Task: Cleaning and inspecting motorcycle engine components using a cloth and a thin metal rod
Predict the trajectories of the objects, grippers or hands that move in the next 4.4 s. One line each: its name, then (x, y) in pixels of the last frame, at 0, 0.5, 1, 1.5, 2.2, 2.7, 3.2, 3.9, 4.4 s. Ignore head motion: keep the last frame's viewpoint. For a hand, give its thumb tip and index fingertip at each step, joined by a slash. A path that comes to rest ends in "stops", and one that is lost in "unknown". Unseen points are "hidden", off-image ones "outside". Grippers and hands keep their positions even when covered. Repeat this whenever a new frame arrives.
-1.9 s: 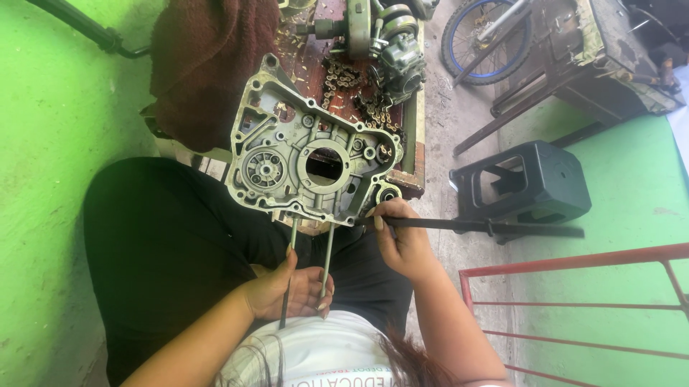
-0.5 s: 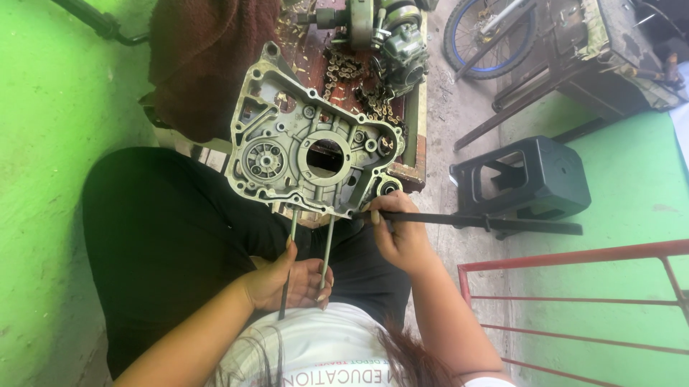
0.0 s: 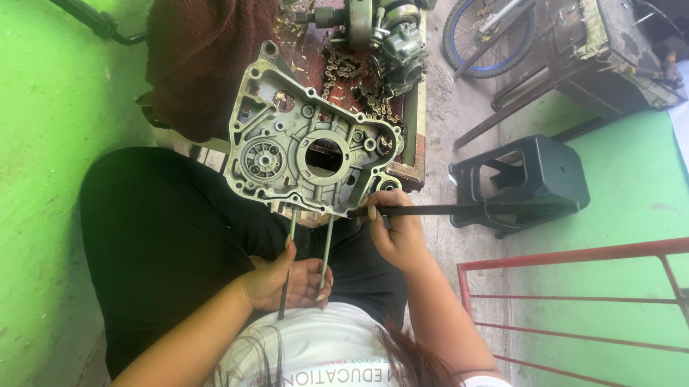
long thin black metal rod: (463, 210) (465, 209) (461, 213) (471, 198) (481, 165) (463, 178) stops
right hand: (369, 212)/(365, 205) (370, 208)/(366, 200) (370, 209)/(366, 201) (376, 207)/(368, 201) (373, 188)/(376, 202) (372, 188)/(378, 204) (368, 190)/(372, 203) stops

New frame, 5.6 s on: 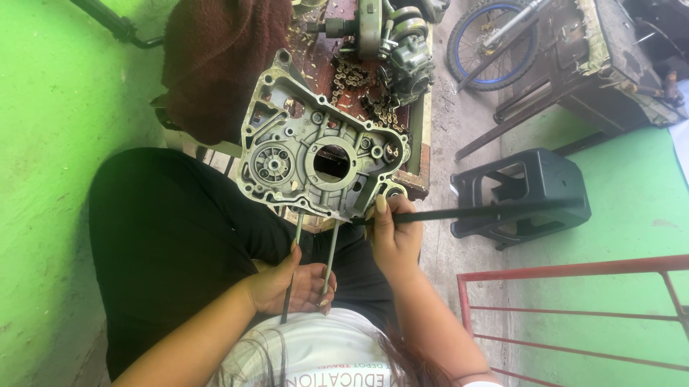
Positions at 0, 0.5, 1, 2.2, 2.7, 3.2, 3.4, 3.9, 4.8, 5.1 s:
long thin black metal rod: (469, 212) (466, 224) (465, 217) (466, 194) (454, 196) (450, 189) (450, 188) (443, 186) (453, 193) (444, 177)
right hand: (377, 203)/(377, 217) (376, 207)/(371, 221) (371, 205)/(368, 217) (365, 196)/(367, 214) (356, 194)/(361, 208) (353, 195)/(359, 206) (352, 195)/(358, 206) (355, 194)/(362, 206) (354, 193)/(357, 205) (350, 196)/(356, 207)

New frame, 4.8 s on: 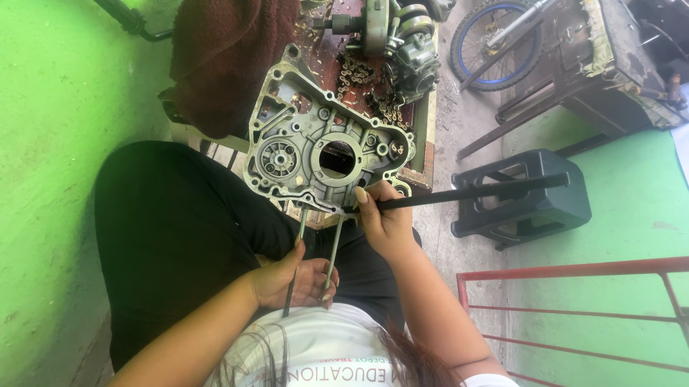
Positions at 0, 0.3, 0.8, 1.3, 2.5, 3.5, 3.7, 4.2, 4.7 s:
long thin black metal rod: (458, 195) (449, 178) (455, 195) (450, 183) (427, 148) (458, 169) (439, 199) (442, 151) (452, 168)
right hand: (359, 192)/(362, 205) (355, 195)/(360, 207) (357, 194)/(359, 206) (355, 190)/(359, 206) (336, 181)/(349, 192) (377, 166)/(365, 180) (374, 185)/(359, 180) (366, 182)/(359, 197) (370, 189)/(360, 200)

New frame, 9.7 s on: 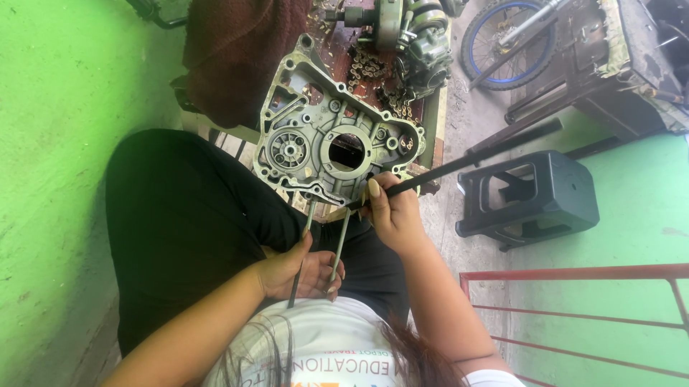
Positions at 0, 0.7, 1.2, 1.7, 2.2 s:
long thin black metal rod: (456, 163) (438, 138) (434, 146) (390, 96) (399, 101)
right hand: (373, 185)/(365, 197) (356, 169)/(350, 184) (352, 175)/(347, 191) (341, 174)/(345, 173) (336, 165)/(335, 170)

